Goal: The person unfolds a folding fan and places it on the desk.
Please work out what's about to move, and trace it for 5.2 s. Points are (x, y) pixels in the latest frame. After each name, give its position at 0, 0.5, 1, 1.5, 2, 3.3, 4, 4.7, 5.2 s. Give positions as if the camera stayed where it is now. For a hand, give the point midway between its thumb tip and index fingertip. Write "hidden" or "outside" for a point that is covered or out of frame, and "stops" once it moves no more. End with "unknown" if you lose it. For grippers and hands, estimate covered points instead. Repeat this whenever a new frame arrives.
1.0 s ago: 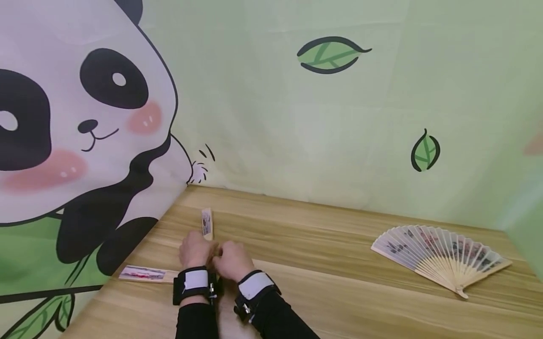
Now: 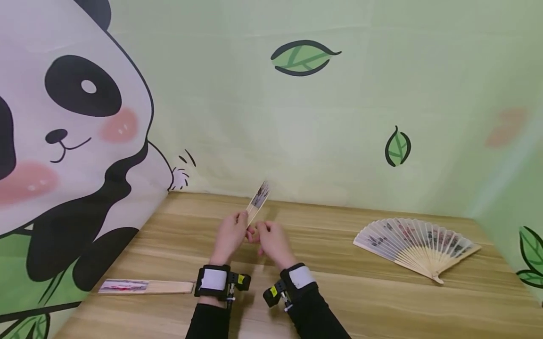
folding fan with birds and red blossoms: (252, 211) (291, 206) (314, 213) (315, 218) (313, 221) (315, 211) (315, 206) stops
left hand: (249, 213) (282, 211) (307, 220) (310, 221) (307, 220) (303, 215) stops
right hand: (255, 224) (288, 209) (310, 214) (314, 221) (311, 226) (317, 219) (321, 217) (325, 215) (326, 214)

